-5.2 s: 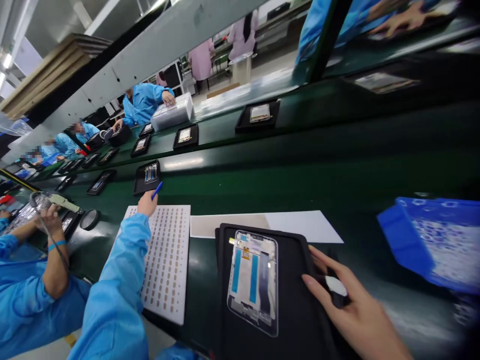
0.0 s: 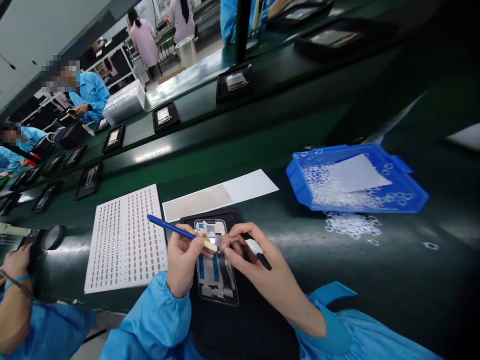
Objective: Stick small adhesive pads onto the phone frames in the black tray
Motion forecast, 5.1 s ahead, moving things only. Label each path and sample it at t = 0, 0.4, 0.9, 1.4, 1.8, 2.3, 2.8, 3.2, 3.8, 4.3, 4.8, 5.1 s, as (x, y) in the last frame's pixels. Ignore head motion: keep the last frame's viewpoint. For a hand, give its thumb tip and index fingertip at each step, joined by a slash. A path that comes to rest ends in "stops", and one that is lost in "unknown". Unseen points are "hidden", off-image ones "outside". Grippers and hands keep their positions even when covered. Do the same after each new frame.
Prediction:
blue pen-shaped applicator: (181, 232) (182, 254) (183, 244) (171, 236) (168, 238) (166, 240) (167, 240) (167, 245) (194, 241) (202, 236) (221, 245) (182, 231)
black tweezers with white tape: (253, 247) (253, 248) (251, 248) (376, 178) (364, 185) (398, 172) (363, 191) (225, 218) (241, 243) (243, 244) stops
black tray with phone frame: (229, 283) (229, 283) (229, 283) (229, 283) (229, 283) (229, 283) (229, 283) (229, 282) (239, 289) (241, 289) (239, 290) (230, 286)
left hand: (202, 235)/(193, 234) (213, 248)/(202, 247) (212, 247)/(207, 244) (195, 237)/(188, 236) (192, 239)/(183, 236) (192, 242)/(183, 240) (190, 241)/(178, 237) (183, 243)/(181, 243) (210, 246)/(205, 239) (217, 242)/(212, 236) (226, 245)/(226, 243) (199, 230)/(193, 229)
right hand: (228, 244)/(232, 240) (223, 245)/(228, 237) (228, 246)/(231, 240) (341, 180)/(343, 173) (314, 193)/(327, 184) (361, 193)/(376, 156) (310, 197)/(325, 183) (230, 227)/(212, 218) (237, 242)/(225, 234) (238, 241)/(229, 237) (243, 243)/(228, 237) (237, 240)/(229, 238)

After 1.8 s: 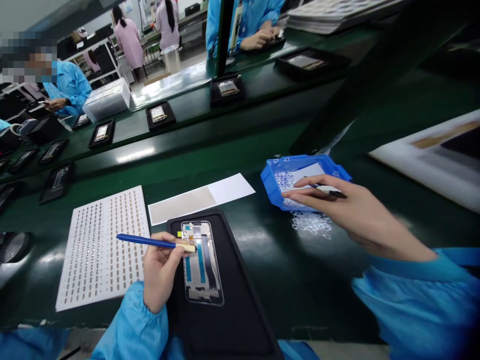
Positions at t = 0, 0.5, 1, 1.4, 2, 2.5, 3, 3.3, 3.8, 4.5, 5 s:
blue pen-shaped applicator: (155, 242) (153, 244) (154, 244) (154, 250) (182, 244) (189, 238) (207, 246) (170, 234) (216, 276) (213, 206) (214, 208)
black tweezers with white tape: (324, 189) (346, 178) (325, 194) (210, 220) (225, 244) (227, 244) (225, 245) (228, 246) (226, 249) (244, 182) (234, 180)
black tray with phone frame: (212, 281) (212, 281) (212, 281) (215, 283) (224, 289) (225, 289) (223, 290) (215, 287) stops
left hand: (180, 242)/(171, 239) (180, 246)/(171, 243) (178, 244)/(165, 240) (170, 247)/(168, 246) (197, 248)/(192, 241) (203, 244)/(199, 238) (212, 246)/(212, 244) (186, 232)/(180, 232) (199, 257)/(204, 248) (200, 204)/(214, 199) (198, 206)/(214, 200)
right hand: (287, 196)/(296, 188) (321, 195)/(331, 165) (285, 199)/(295, 187) (215, 228)/(198, 220) (221, 242)/(210, 236) (222, 241)/(214, 238) (226, 244)/(214, 238) (222, 241)/(214, 239) (217, 242)/(211, 243) (226, 178)/(224, 181) (218, 181)/(225, 184)

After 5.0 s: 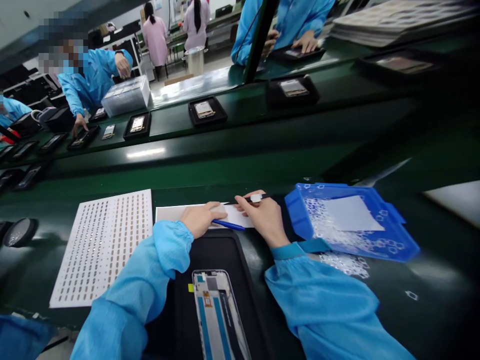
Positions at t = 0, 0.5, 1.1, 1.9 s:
blue pen-shaped applicator: (227, 224) (222, 219) (215, 255) (216, 257)
black tweezers with white tape: (253, 198) (276, 205) (259, 279) (256, 275)
left hand: (209, 219)/(227, 215) (207, 215)/(221, 210) (213, 264)/(207, 268) (213, 266)/(208, 269)
right hand: (235, 197)/(242, 201) (260, 194)/(267, 201) (234, 268)/(243, 280) (234, 268)/(241, 278)

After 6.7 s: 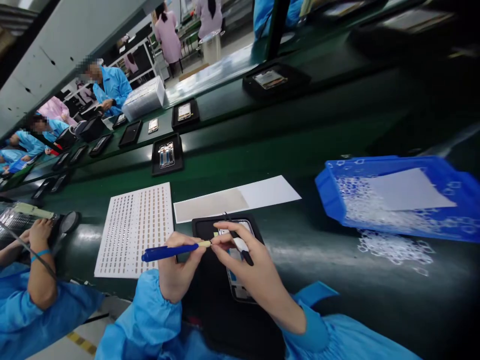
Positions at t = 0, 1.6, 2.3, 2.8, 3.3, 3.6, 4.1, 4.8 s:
blue pen-shaped applicator: (175, 251) (184, 235) (220, 226) (240, 234) (193, 226) (240, 269) (249, 224) (250, 213)
black tweezers with white tape: (239, 243) hidden (264, 243) (263, 244) (263, 246) (261, 247) (316, 211) (271, 188)
left hand: (200, 246)/(194, 245) (204, 239)/(196, 236) (234, 235)/(234, 232) (242, 239)/(242, 235) (211, 226)/(216, 228) (221, 247)/(236, 242) (232, 215)/(243, 207) (230, 209)/(246, 204)

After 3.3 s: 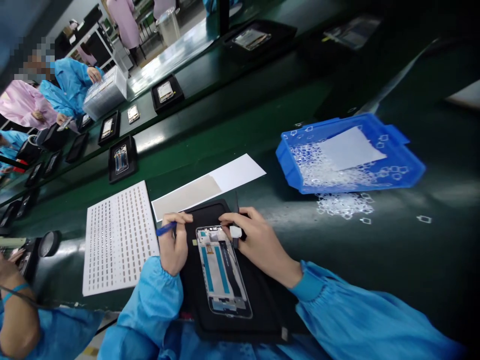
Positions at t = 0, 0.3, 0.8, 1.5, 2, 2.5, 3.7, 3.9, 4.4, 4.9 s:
blue pen-shaped applicator: (168, 227) (221, 256) (223, 210) (223, 199) (199, 194) (214, 212) (215, 213) stops
black tweezers with white tape: (236, 231) (235, 232) (274, 188) (237, 171) (266, 213) (253, 232) (253, 233) (253, 233) (254, 235) (246, 224)
left hand: (185, 223)/(190, 224) (202, 239)/(214, 231) (207, 205)/(216, 195) (205, 198)/(219, 190) (198, 202)/(203, 195) (214, 225)/(213, 230) stops
right hand: (232, 226)/(219, 222) (236, 228)/(219, 221) (254, 183)/(247, 180) (221, 173)/(230, 175) (239, 204)/(251, 212) (230, 224)/(241, 237) (230, 224)/(242, 237) (230, 224)/(241, 237) (232, 226)/(242, 239) (228, 221)/(238, 231)

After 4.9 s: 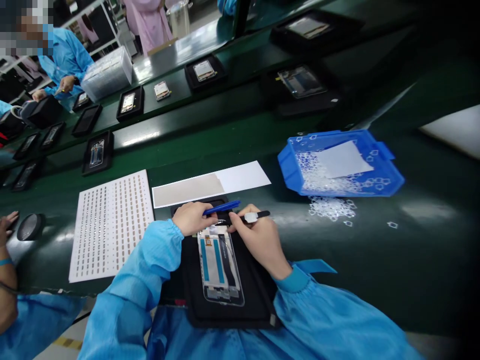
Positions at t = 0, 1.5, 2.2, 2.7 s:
blue pen-shaped applicator: (220, 208) (131, 188) (237, 125) (256, 112)
black tweezers with white tape: (248, 217) (295, 207) (242, 217) (245, 216)
black tray with phone frame: (225, 264) (172, 170) (146, 126) (146, 126)
left hand: (215, 220)/(213, 220) (151, 189)/(143, 181) (236, 137)/(234, 127) (252, 122)/(247, 117)
right hand: (231, 214)/(239, 223) (270, 195)/(258, 198) (226, 216)/(222, 216) (229, 213)/(223, 212)

